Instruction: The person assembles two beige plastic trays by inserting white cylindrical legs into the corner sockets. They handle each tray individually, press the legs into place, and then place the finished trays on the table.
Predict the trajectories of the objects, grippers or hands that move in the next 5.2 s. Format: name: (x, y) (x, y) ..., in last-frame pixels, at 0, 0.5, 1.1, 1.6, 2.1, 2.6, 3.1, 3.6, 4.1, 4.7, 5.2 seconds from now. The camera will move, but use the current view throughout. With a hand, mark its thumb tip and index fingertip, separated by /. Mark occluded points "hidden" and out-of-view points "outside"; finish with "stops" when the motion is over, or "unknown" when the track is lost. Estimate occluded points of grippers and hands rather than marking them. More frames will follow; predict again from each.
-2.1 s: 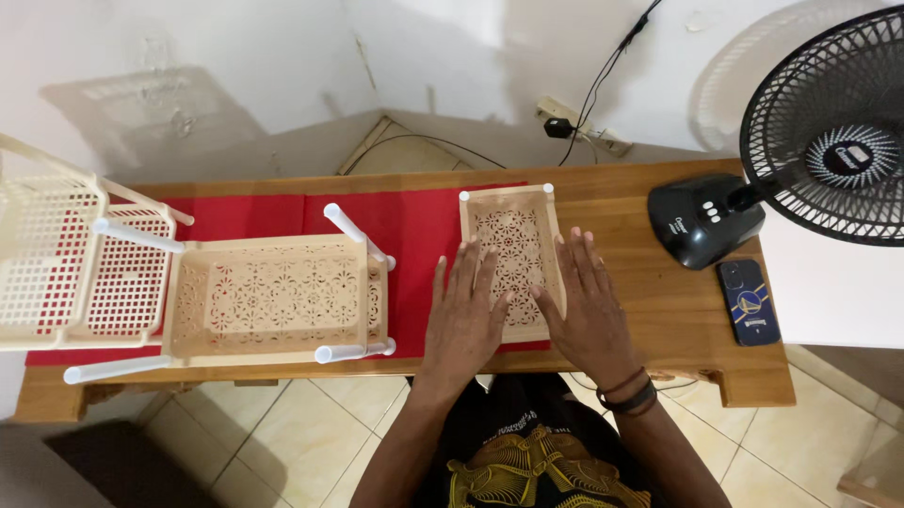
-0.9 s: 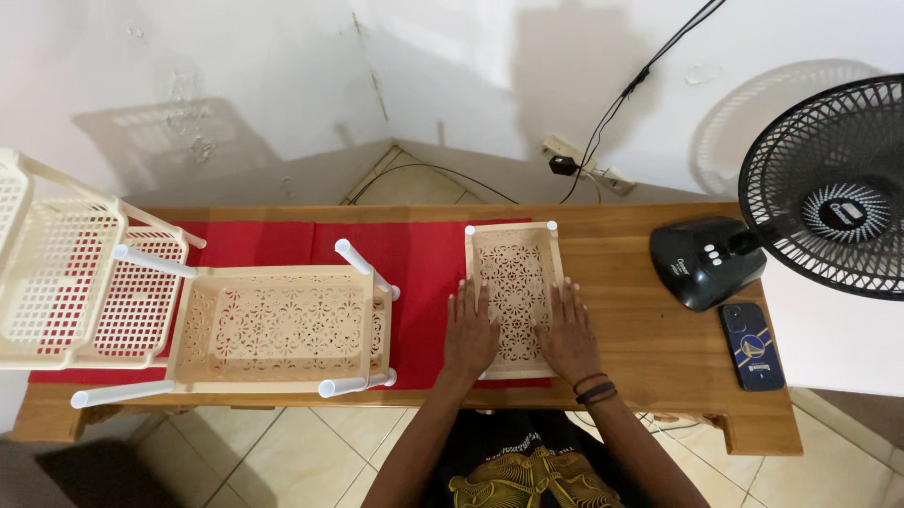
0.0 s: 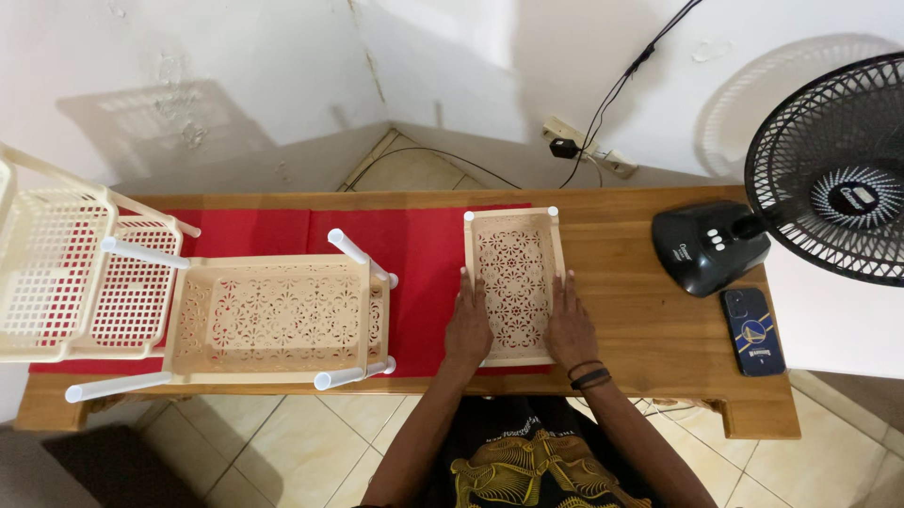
beige perforated tray with white corner caps: (514, 285) (515, 285) (525, 305) (523, 314) (524, 311) (534, 316) (518, 338) (376, 345) (183, 334) (153, 325) (160, 327)
left hand: (480, 318)/(479, 272) (478, 323)/(475, 279) (483, 244)/(488, 208) (447, 285)/(454, 241) (436, 307)/(427, 258) (435, 319)/(420, 261) (393, 334)/(377, 272) (244, 330)/(226, 277) (75, 321)/(59, 268) (55, 298)/(51, 254) (66, 301)/(59, 257)
right hand: (555, 321)/(560, 271) (560, 325)/(568, 276) (580, 320)/(571, 273) (584, 305)/(575, 265) (600, 343)/(611, 291) (640, 338)/(637, 285) (643, 349)/(650, 285) (536, 360)/(543, 285) (356, 356)/(355, 282) (313, 346)/(325, 279) (313, 342)/(322, 279)

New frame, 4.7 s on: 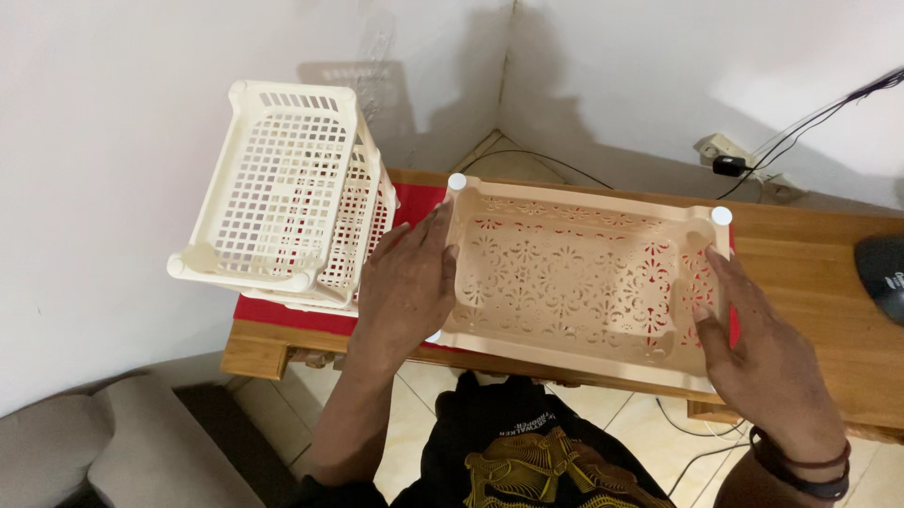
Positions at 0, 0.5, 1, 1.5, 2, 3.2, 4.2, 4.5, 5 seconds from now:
left hand: (448, 248)/(443, 204) (453, 253)/(446, 209) (452, 255)/(445, 212) (456, 261)/(445, 212) (452, 257)/(445, 211) (449, 255)/(440, 210) (457, 202)/(447, 187) (455, 194)/(456, 182) (444, 182)/(470, 190)
right hand: (701, 321)/(718, 255) (700, 317)/(714, 254) (694, 316)/(712, 254) (700, 316)/(716, 250) (697, 311)/(715, 254) (693, 291)/(713, 235) (684, 250)/(709, 183) (693, 241)/(710, 186) (699, 217)/(710, 196)

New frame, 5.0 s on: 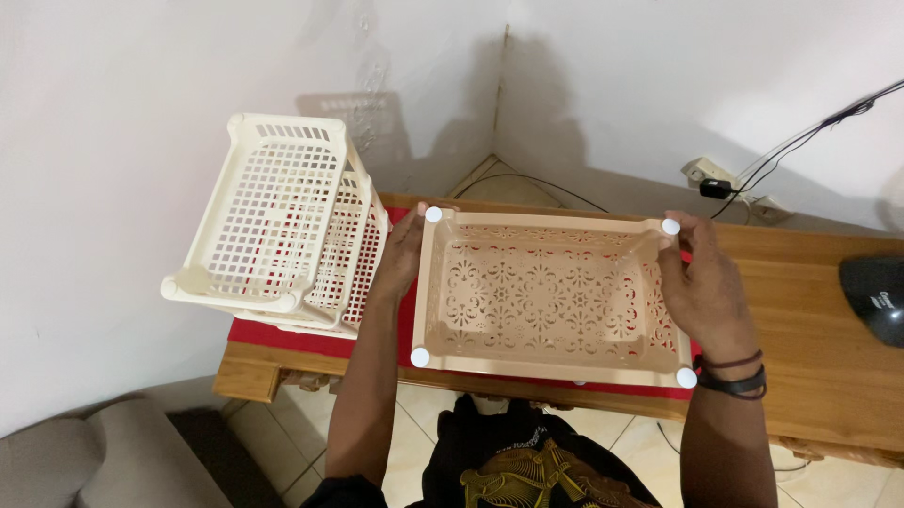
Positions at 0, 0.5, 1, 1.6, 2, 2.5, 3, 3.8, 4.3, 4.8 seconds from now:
left hand: (421, 206)/(449, 213) (420, 210)/(444, 227) (432, 202)/(438, 215) (435, 208)/(432, 220) (437, 205)/(438, 219) (431, 209)/(443, 221) (432, 199)/(441, 210) (431, 207)/(427, 214) (442, 206)/(444, 231) (438, 203)/(437, 226)
right hand: (662, 239)/(673, 219) (664, 237)/(676, 221) (660, 240)/(671, 221) (659, 230)/(676, 219) (659, 231)/(675, 220) (669, 223)/(666, 234) (665, 224)/(647, 243) (669, 228)/(650, 244) (653, 231)/(673, 229) (660, 226)/(670, 231)

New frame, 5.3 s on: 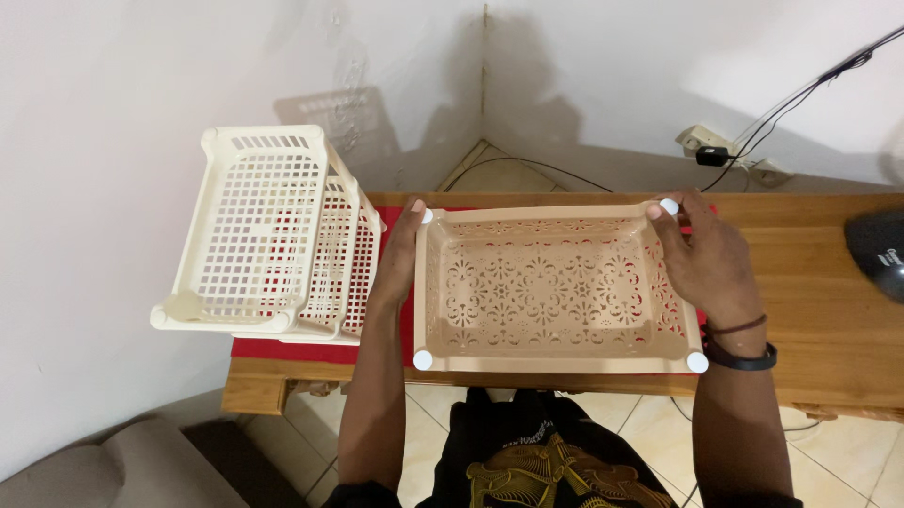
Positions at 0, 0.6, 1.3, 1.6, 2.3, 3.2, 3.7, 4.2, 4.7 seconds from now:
left hand: (417, 206)/(432, 202) (419, 210)/(421, 204) (435, 214)/(427, 210) (496, 222)/(465, 162) (478, 223)/(444, 211) (477, 206)/(450, 205) (477, 203)/(448, 199) (500, 275)/(466, 209) (509, 329)/(467, 258)
right hand: (653, 208)/(661, 209) (653, 214)/(662, 216) (642, 216)/(648, 205) (591, 222)/(613, 170) (582, 236)/(610, 171) (591, 237)/(617, 173) (586, 235)/(619, 177) (609, 270)/(645, 195) (607, 326)/(641, 259)

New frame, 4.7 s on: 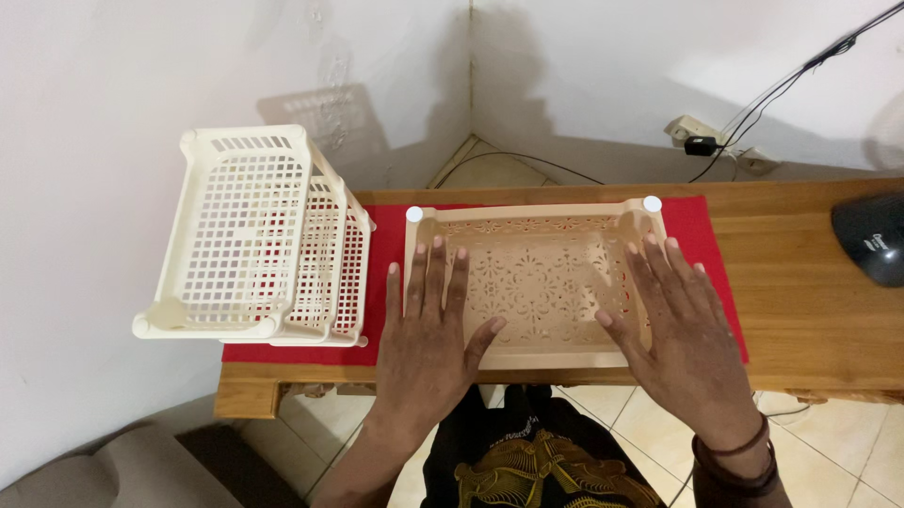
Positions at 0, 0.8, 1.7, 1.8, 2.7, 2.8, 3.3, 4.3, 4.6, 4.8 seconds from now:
beige perforated tray with white corner caps: (537, 286) (537, 284) (539, 286) (539, 287) (546, 286) (542, 286) (555, 265) (564, 264) (568, 259) (569, 258)
left hand: (502, 322)/(458, 251) (508, 320)/(473, 263) (463, 299)/(421, 248) (466, 301)/(422, 248) (504, 349)/(477, 265) (509, 376)/(491, 291) (483, 361)/(506, 319) (560, 316)/(528, 246) (557, 303)/(528, 235) (557, 297)/(523, 228)
right hand: (601, 316)/(635, 247) (583, 313)/(601, 250) (653, 284)/(685, 241) (656, 288)/(683, 242) (581, 361)/(604, 272) (573, 385)/(587, 289) (633, 327)/(576, 292) (575, 309)/(603, 240) (571, 300)/(601, 236) (592, 282)/(626, 212)

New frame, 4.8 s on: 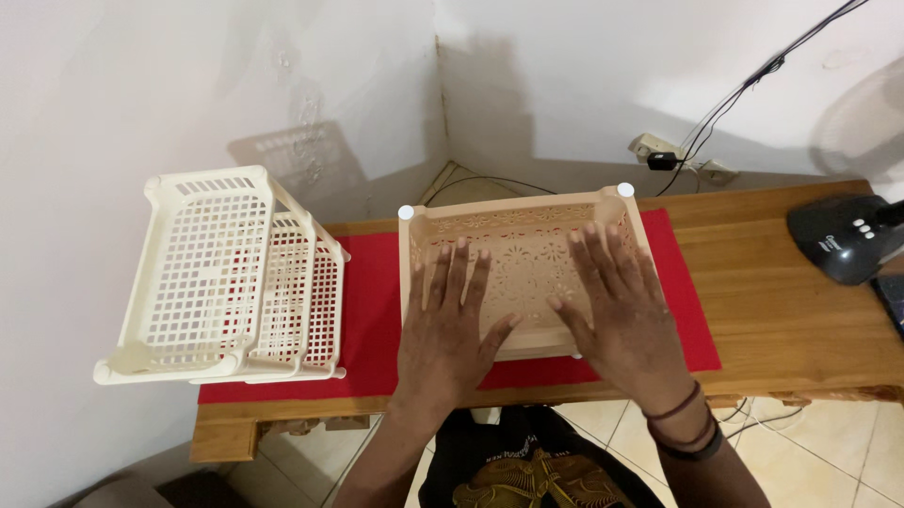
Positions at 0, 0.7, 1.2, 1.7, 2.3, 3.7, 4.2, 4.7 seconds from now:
left hand: (518, 320)/(483, 253) (518, 313)/(478, 249) (483, 260)/(426, 211) (480, 265)/(426, 215) (493, 279)/(445, 223) (514, 360)/(480, 296) (480, 345)/(441, 286) (451, 320)/(394, 269)
right hand: (551, 303)/(578, 234) (561, 302)/(589, 234) (566, 261)/(600, 193) (574, 279)/(594, 207) (566, 283)/(593, 213) (537, 360)/(561, 286) (554, 351)/(577, 282) (586, 333)/(610, 274)

